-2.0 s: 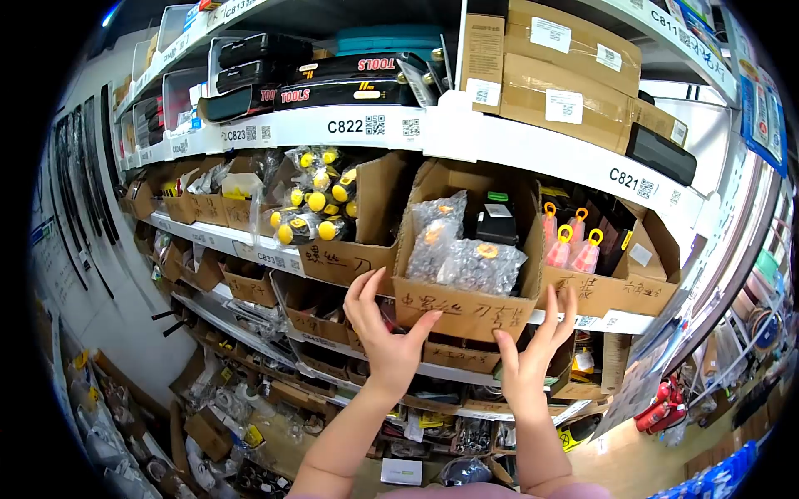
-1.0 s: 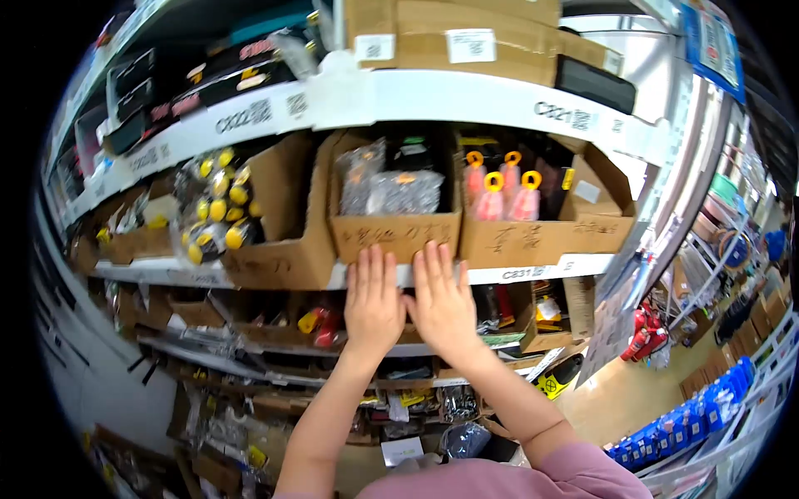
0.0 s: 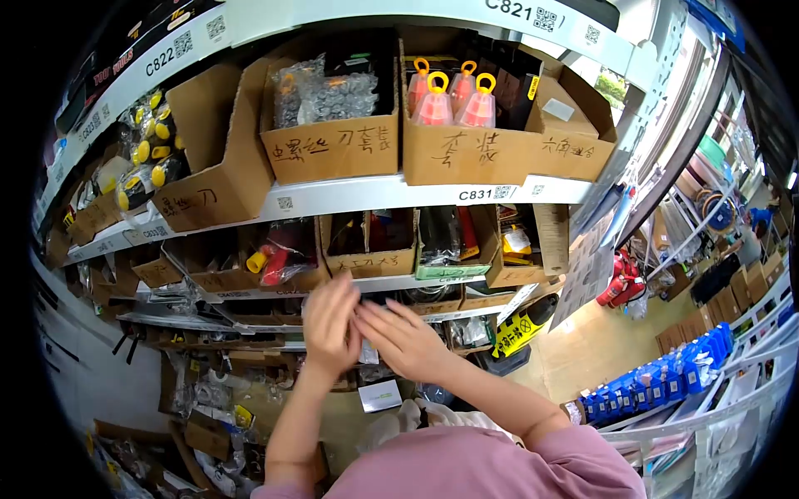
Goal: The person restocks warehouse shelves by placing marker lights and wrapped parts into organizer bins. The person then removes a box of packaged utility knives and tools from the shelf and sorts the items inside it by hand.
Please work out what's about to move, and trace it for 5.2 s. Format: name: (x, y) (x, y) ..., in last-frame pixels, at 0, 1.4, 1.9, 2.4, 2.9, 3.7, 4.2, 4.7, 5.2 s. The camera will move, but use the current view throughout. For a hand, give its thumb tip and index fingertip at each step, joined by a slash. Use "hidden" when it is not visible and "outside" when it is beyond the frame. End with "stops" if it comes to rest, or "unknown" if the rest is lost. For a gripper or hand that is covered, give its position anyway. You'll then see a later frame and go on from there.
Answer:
cardboard box of utility knives: (452, 243) (472, 299) (466, 300) (467, 299) (470, 296) (469, 297) (471, 294) stops
bunch of black knives in clear bags: (441, 233) (441, 233) (458, 297) (459, 304) (462, 295) (460, 300) (465, 302) (456, 304) (465, 304)
left hand: (352, 313)/(354, 288) (454, 373)/(421, 322) (448, 376)/(420, 330) (453, 374)/(422, 329) (450, 379)/(418, 326) (443, 367)/(421, 327) (444, 364)/(422, 325) (441, 366)/(423, 328) (440, 367)/(429, 332)
right hand: (385, 343)/(365, 318) (477, 373)/(480, 359) (451, 353)/(457, 319) (463, 350)/(476, 311) (454, 350)/(443, 322) (451, 347)/(449, 313) (466, 348)/(462, 322) (459, 356)/(458, 318) (474, 354)/(471, 329)

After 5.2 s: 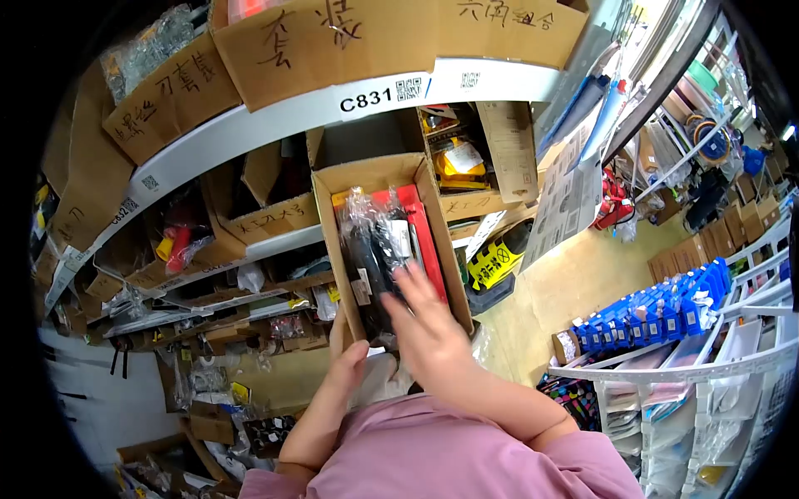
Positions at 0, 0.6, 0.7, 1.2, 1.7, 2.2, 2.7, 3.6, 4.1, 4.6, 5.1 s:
cardboard box of utility knives: (388, 247) (416, 311) (428, 315) (565, 326) (672, 293) (652, 222) (587, 142) (557, 119) (551, 123) stops
bunch of black knives in clear bags: (376, 259) (401, 322) (401, 322) (401, 322) (401, 322) (401, 322) (401, 322) (401, 322) (502, 169) (493, 183) (489, 169)
left hand: (365, 344)/(359, 292) (395, 418)/(362, 332) (404, 427)/(368, 336) (505, 424)/(514, 371) (656, 333)/(653, 292) (665, 245)/(630, 217) (611, 170)/(573, 145) (579, 121)/(566, 108) (590, 136)/(575, 128) (589, 138)/(576, 130) (576, 134)/(564, 121)
right hand: (405, 325)/(391, 294) (467, 373)/(477, 303) (479, 379)/(485, 311) (660, 348)/(628, 303) (717, 308)/(697, 287) (686, 234)/(670, 222) (627, 161)/(613, 139) (573, 104)/(557, 105) stops

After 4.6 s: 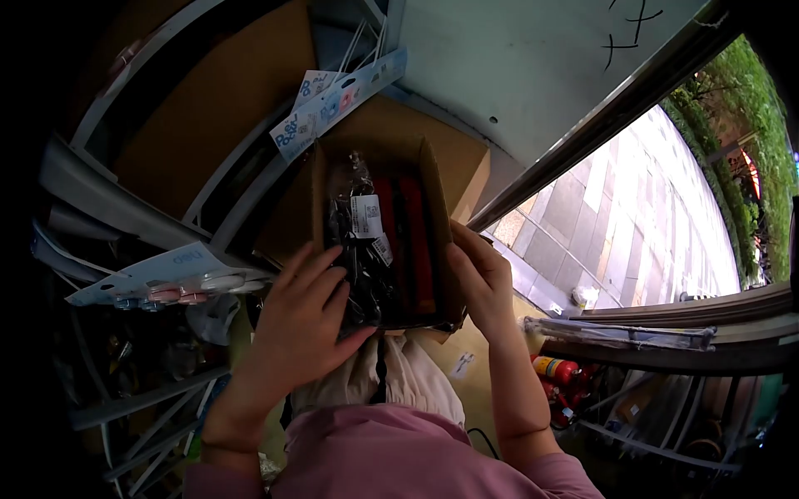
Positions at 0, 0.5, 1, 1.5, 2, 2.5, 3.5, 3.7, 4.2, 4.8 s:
cardboard box of utility knives: (381, 240) (379, 238) (363, 248) stops
bunch of black knives in clear bags: (358, 249) (357, 230) (353, 221) (334, 221) (321, 227) (307, 228) (269, 238) (253, 243) (269, 249) (269, 328)
stack of red and yellow cutter packs: (409, 243) (409, 243) (409, 243) (406, 254) (408, 252) (407, 251) (391, 244) (390, 247) (402, 258) (391, 167)
left hand: (362, 328)/(344, 290) (377, 299)/(380, 258) (364, 297)/(361, 267) (358, 291)/(349, 273) (355, 290)/(347, 278) (355, 294)/(346, 278) (355, 295)/(360, 268) (352, 287)/(349, 263) (354, 291)/(337, 264) (379, 249)/(357, 163)
right hand: (452, 250)/(448, 221) (453, 248)/(449, 221) (403, 223)/(379, 190) (366, 199)/(359, 184) (369, 199)/(361, 187) (354, 189)/(352, 189) (343, 191)/(336, 176) (341, 192)/(341, 171) (388, 206)/(378, 181) (426, 101)/(391, 78)

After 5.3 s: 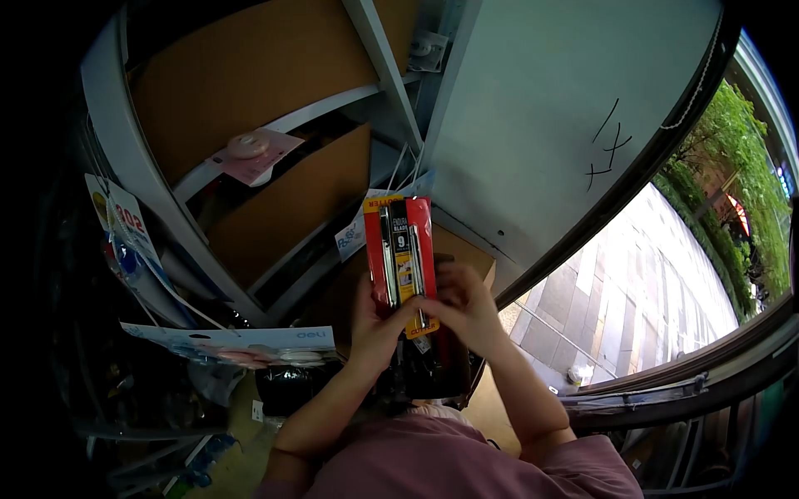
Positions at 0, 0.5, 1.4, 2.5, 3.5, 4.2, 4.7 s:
stack of red and yellow cutter packs: (402, 264) (486, 255) (477, 257) (460, 280) (393, 307) (373, 350) (378, 349)
left hand: (417, 300)/(395, 265) (389, 285)/(388, 265) (403, 289)/(401, 265) (434, 275)/(438, 256) (404, 299)/(395, 280) (386, 364)/(376, 334) (389, 356)/(380, 332)
right hand: (426, 301)/(436, 272) (488, 281)/(482, 267) (482, 293)/(491, 271) (466, 317)/(479, 287) (473, 279)/(461, 258) (426, 306)/(420, 298) (436, 286)/(432, 280)

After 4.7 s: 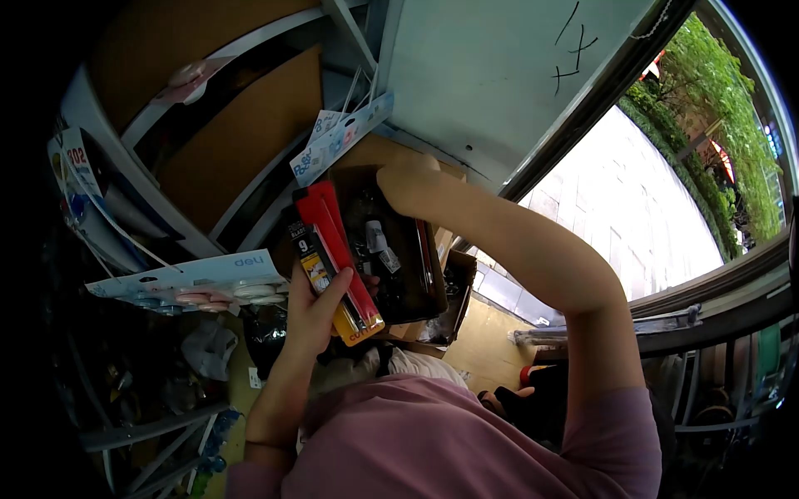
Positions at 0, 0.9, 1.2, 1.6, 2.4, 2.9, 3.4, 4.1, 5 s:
bunch of black knives in clear bags: (381, 256) (381, 256) (381, 256) (381, 256) (381, 256) (381, 256) (364, 272) (380, 269) (384, 270)
stack of red and yellow cutter packs: (335, 264) (389, 252) (397, 252) (407, 258) (417, 265) (417, 247) (412, 264) stops
left hand: (346, 270)/(336, 246) (398, 241)/(386, 227) (402, 244)/(395, 235) (401, 241)/(412, 238) (417, 239)/(427, 247) (422, 260)/(409, 232) (439, 322)/(423, 295) (355, 302)/(356, 288) (367, 305)/(364, 289)
right hand: (397, 195)/(393, 192) (436, 254)/(441, 255) (432, 254)/(439, 254) (425, 254)/(427, 249) (433, 252)/(430, 246) (438, 260)/(432, 260) (389, 234)/(370, 230) (399, 224)/(391, 218) (397, 218)/(392, 221)

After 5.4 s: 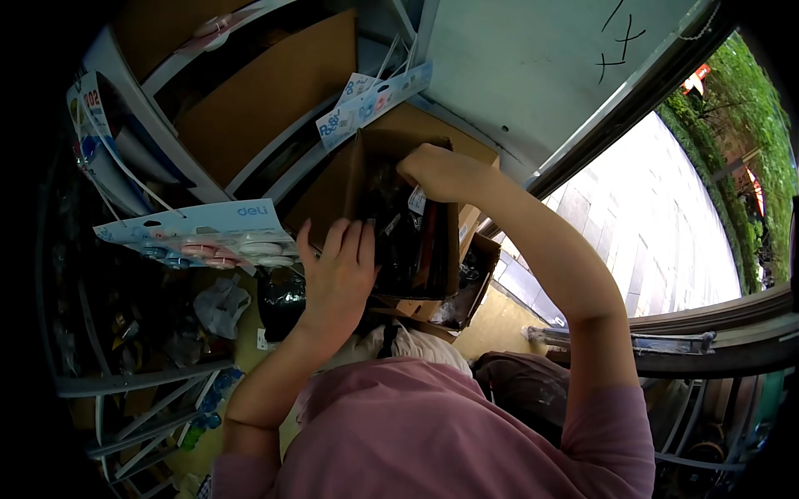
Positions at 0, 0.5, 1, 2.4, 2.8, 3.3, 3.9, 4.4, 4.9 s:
cardboard box of utility knives: (407, 221) (407, 221) (407, 221) (407, 221) (407, 221) (407, 221) (407, 221) (407, 221) (391, 212)
bunch of black knives in clear bags: (397, 231) (389, 224) (375, 221) (380, 206) (373, 197) (372, 204) stops
red and yellow cutter pack: hidden hidden hidden (404, 95) (471, 192) (443, 227) (449, 226) (446, 236) (422, 213)
left hand: (368, 260)/(371, 225) (417, 285)/(412, 254) (432, 298)/(425, 246) (430, 293)/(413, 245) (427, 289)/(433, 243) (417, 283)/(419, 250) (430, 286)/(435, 254) (429, 289)/(426, 255) (418, 290)/(416, 248)
right hand: (425, 181)/(415, 181) (428, 189)/(416, 192) (416, 180)/(408, 182) (444, 56)/(448, 50) (460, 110)/(463, 115) (426, 153)/(429, 149) (440, 153)/(441, 156) (428, 183)/(429, 182) (449, 291)/(444, 254)

